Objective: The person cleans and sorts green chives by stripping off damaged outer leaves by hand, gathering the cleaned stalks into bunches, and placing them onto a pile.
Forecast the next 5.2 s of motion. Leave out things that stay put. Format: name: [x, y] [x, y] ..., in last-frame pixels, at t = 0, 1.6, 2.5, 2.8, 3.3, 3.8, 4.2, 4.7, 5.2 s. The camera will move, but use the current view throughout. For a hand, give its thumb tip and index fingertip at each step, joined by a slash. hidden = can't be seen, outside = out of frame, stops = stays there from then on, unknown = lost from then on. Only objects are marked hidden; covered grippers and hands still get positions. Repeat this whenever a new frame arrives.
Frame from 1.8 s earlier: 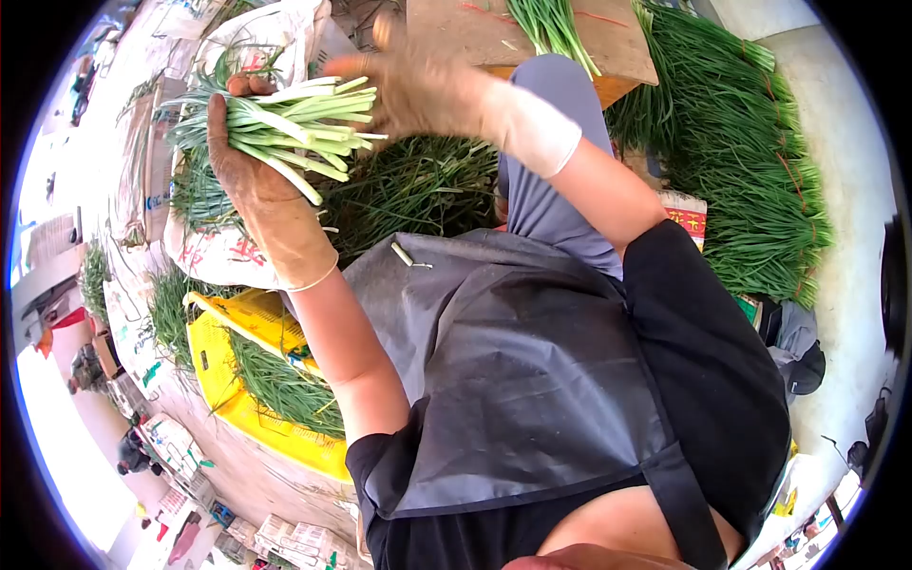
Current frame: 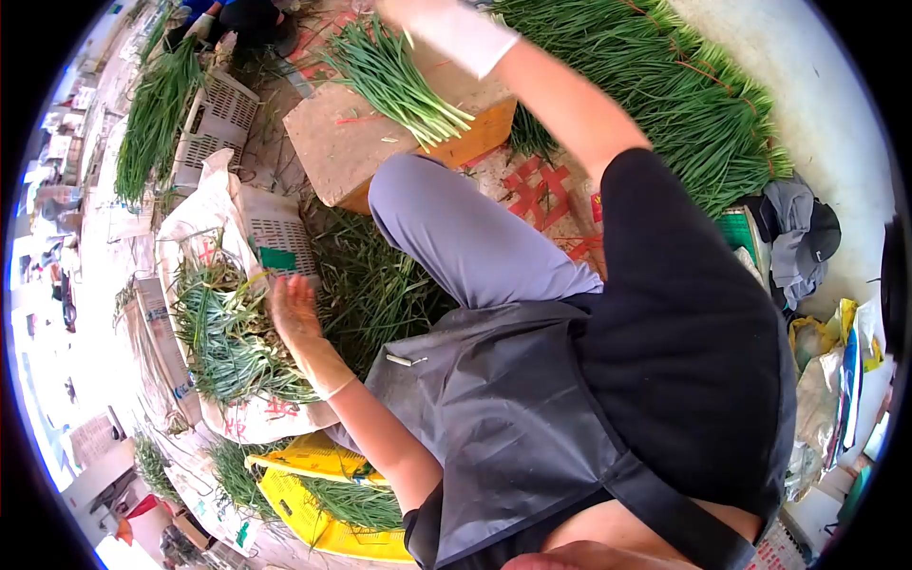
small bunch of green chives: hidden [294, 400] [322, 413] [321, 423] [327, 418] [332, 434] [324, 447] [318, 409] [329, 414]
left hand: [273, 285]/[278, 278] [317, 396]/[321, 388] [348, 412]/[348, 408] [351, 432]/[357, 424] [366, 425]/[375, 411] [356, 438]/[365, 428] [355, 476]/[346, 458] [341, 408]/[345, 395] [358, 414]/[360, 404]
right hand: outside [319, 402]/[333, 405] [332, 411]/[350, 401] [356, 365]/[359, 347] [350, 429]/[360, 412] [360, 418]/[372, 404] [312, 377]/[316, 354] [339, 409]/[352, 401] [346, 405]/[357, 390]

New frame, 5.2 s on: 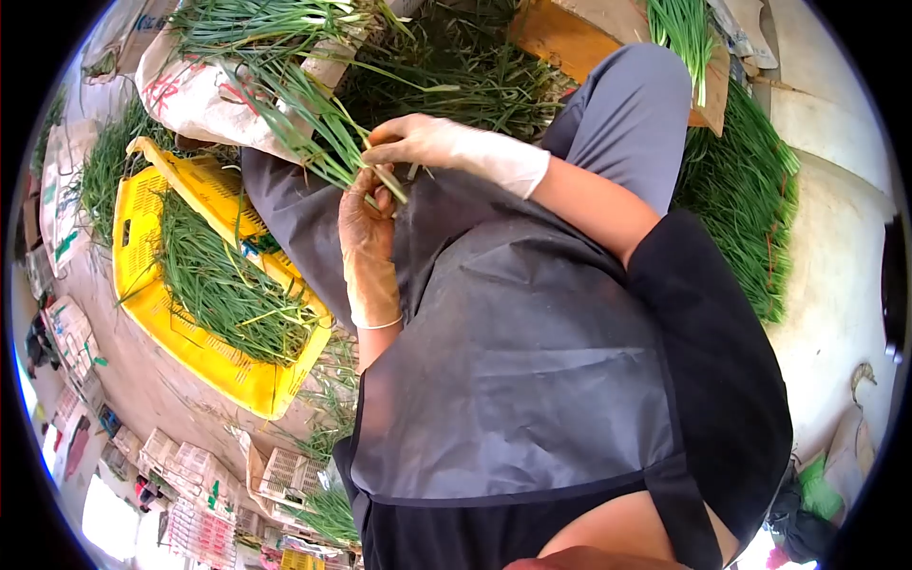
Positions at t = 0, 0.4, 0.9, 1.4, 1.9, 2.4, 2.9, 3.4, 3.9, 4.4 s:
small bunch of green chives: [325, 140] [291, 168] [276, 170] [327, 161] [295, 261] [239, 276] [316, 240] [92, 263] [236, 179] [227, 188]
large bundle of untrimmed chives: hidden hidden hidden hidden hidden hidden hidden [249, 5] [253, 65] [249, 58]
left hand: [359, 170]/[368, 162] [308, 211]/[329, 196] [303, 185]/[323, 171] [381, 218]/[390, 217] [285, 339]/[287, 323] [251, 334]/[254, 313] [309, 299]/[314, 282] [131, 328]/[131, 295] [259, 178]/[272, 160] [251, 185]/[259, 169]
right hand: [373, 146]/[386, 144] [411, 100]/[430, 85] [414, 97]/[416, 104] [320, 195]/[306, 188] [419, 74]/[444, 61] [373, 99]/[374, 102] [334, 160]/[336, 149] [316, 31]/outside [312, 92]/[334, 61] [319, 83]/[322, 71]

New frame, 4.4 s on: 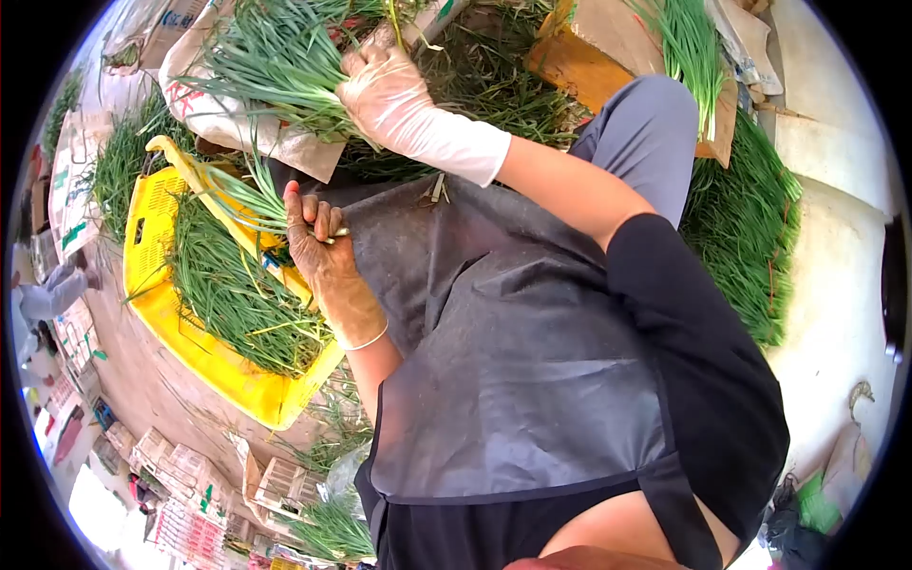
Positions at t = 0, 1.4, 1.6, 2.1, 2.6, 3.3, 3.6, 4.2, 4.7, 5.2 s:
small bunch of green chives: [259, 199] [305, 183] [293, 197] [316, 169] [296, 210] [259, 233] [279, 203] [254, 215] [275, 213] [275, 214]
left hand: [284, 198]/[293, 183] [360, 188]/[362, 183] [333, 192]/[338, 193] [390, 186]/[380, 188] [336, 226]/[343, 231] [283, 243]/[297, 208] [311, 225]/[330, 200] [303, 218]/[313, 204] [315, 211]/[325, 193] [313, 211]/[325, 198]
right hand: [356, 103]/[360, 91] [358, 169]/[360, 172] [388, 179]/[395, 190] [380, 159]/[373, 157] [425, 33]/[416, 30] [346, 106]/[361, 97] [355, 87]/[370, 79] [592, 52]/[598, 60] [392, 100]/[393, 87] [373, 179]/[384, 171]

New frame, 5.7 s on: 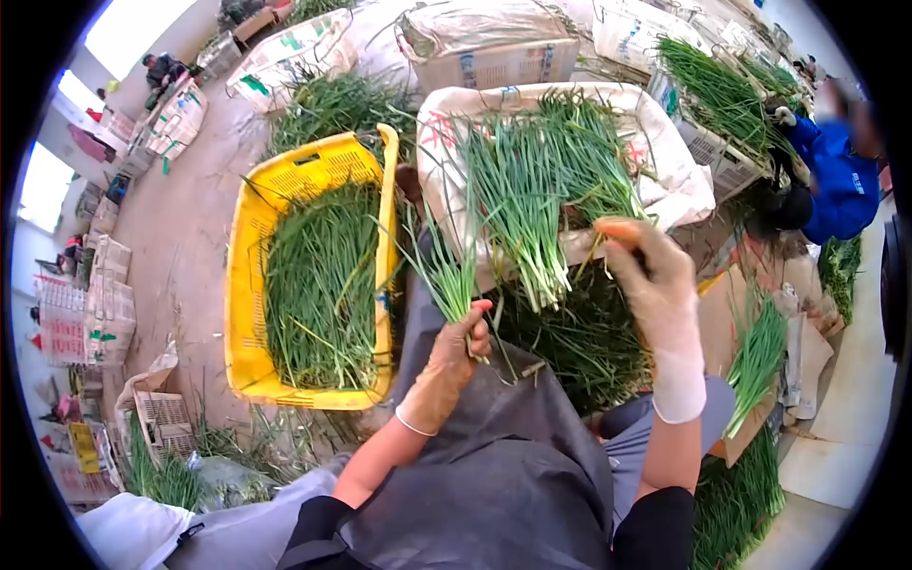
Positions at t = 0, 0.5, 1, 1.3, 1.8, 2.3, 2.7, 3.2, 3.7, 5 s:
small bunch of green chives: [447, 278] [453, 277] [495, 312] [460, 297] [482, 323] [411, 258] [483, 278] [487, 300] [447, 248] [456, 261]
left hand: [475, 308]/[486, 306] [482, 302]/[490, 301] [517, 353]/[516, 352] [475, 330]/[476, 326] [441, 391]/[446, 394] [415, 288]/[445, 289] [512, 312]/[520, 313] [500, 342]/[505, 344] [473, 294]/[482, 293] [482, 309]/[485, 309]
right hand: [604, 253]/[605, 232] [559, 283]/[564, 284] [529, 338]/[521, 341] [578, 363]/[568, 371] [558, 272]/[545, 270] [569, 260]/[573, 263] [538, 334]/[547, 336] [546, 319]/[542, 322] [605, 259]/[601, 264] [561, 273]/[580, 266]

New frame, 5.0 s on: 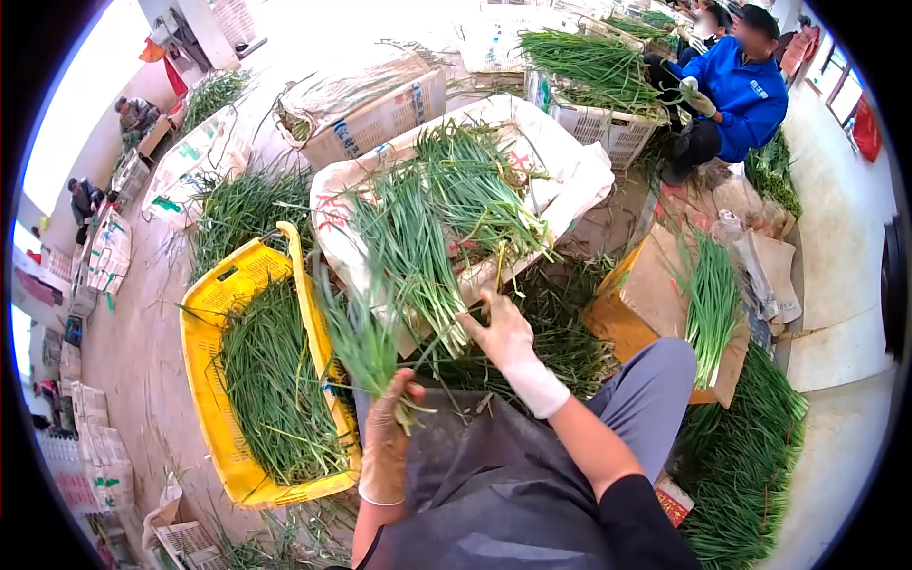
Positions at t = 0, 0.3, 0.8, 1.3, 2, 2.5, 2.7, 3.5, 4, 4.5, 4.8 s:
small bunch of green chives: [363, 342] [340, 332] [383, 340] [364, 356] [373, 350] [379, 356] [375, 356] [373, 356] [393, 382] [330, 329] [400, 344]
left hand: [400, 376]/[406, 374] [387, 362]/[385, 357] [431, 368]/[430, 373] [394, 383]/[406, 383] [407, 369]/[418, 365] [414, 370]/[420, 372] [419, 379]/[423, 379] [404, 384]/[410, 381] [384, 435]/[409, 443] [374, 363]/[384, 362] [443, 365]/[451, 362]
right hand: [465, 315]/[484, 300] [497, 302]/[495, 310] [496, 314]/[509, 301] [545, 348]/[555, 333] [456, 316]/[455, 323] [475, 382]/[476, 386] [543, 380]/[547, 364] [542, 424]/[540, 433] [436, 404]/[433, 407] [494, 329]/[504, 324] [511, 333]/[512, 315]

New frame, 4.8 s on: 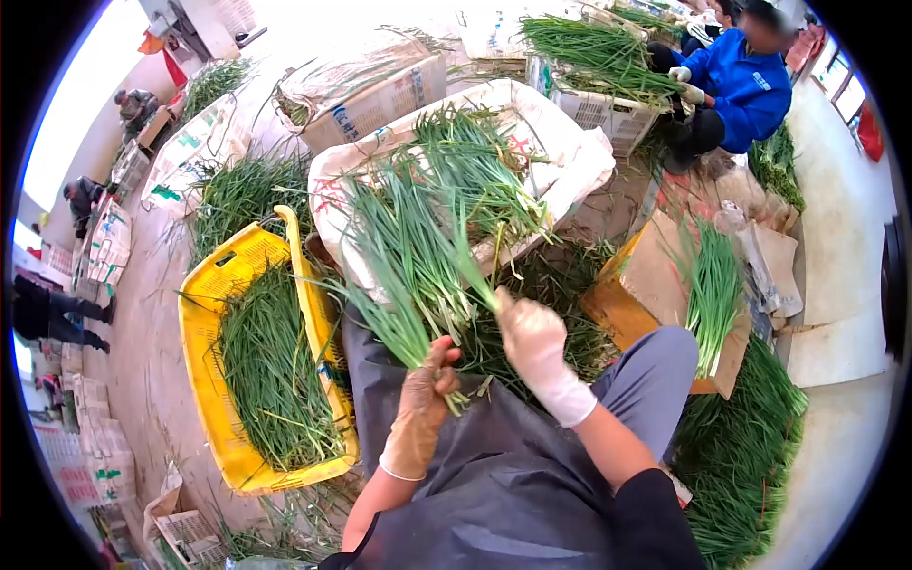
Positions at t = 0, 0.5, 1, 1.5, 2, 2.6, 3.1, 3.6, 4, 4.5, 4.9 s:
small bunch of green chives: [395, 325] [405, 333] [413, 335] [416, 339] [346, 326] [371, 333] [394, 344] [297, 341] [345, 337] [344, 332] [393, 323]
left hand: [438, 346]/[446, 343] [435, 355]/[442, 360] [447, 349]/[455, 347] [459, 363]/[461, 359] [382, 346]/[392, 339] [415, 354]/[416, 354] [440, 363]/[440, 358] [343, 360]/[351, 358] [396, 348]/[402, 348] [390, 339]/[394, 339] [440, 338]/[440, 330]
right hand: [507, 314]/[508, 295] [460, 370]/[459, 353] [518, 322]/[515, 308] [485, 366]/[478, 359] [491, 310]/[487, 314] [528, 349]/[535, 345] [445, 377]/[453, 374] [539, 315]/[548, 303] [427, 368]/[439, 365] [462, 296]/[472, 289] [463, 341]/[469, 326]

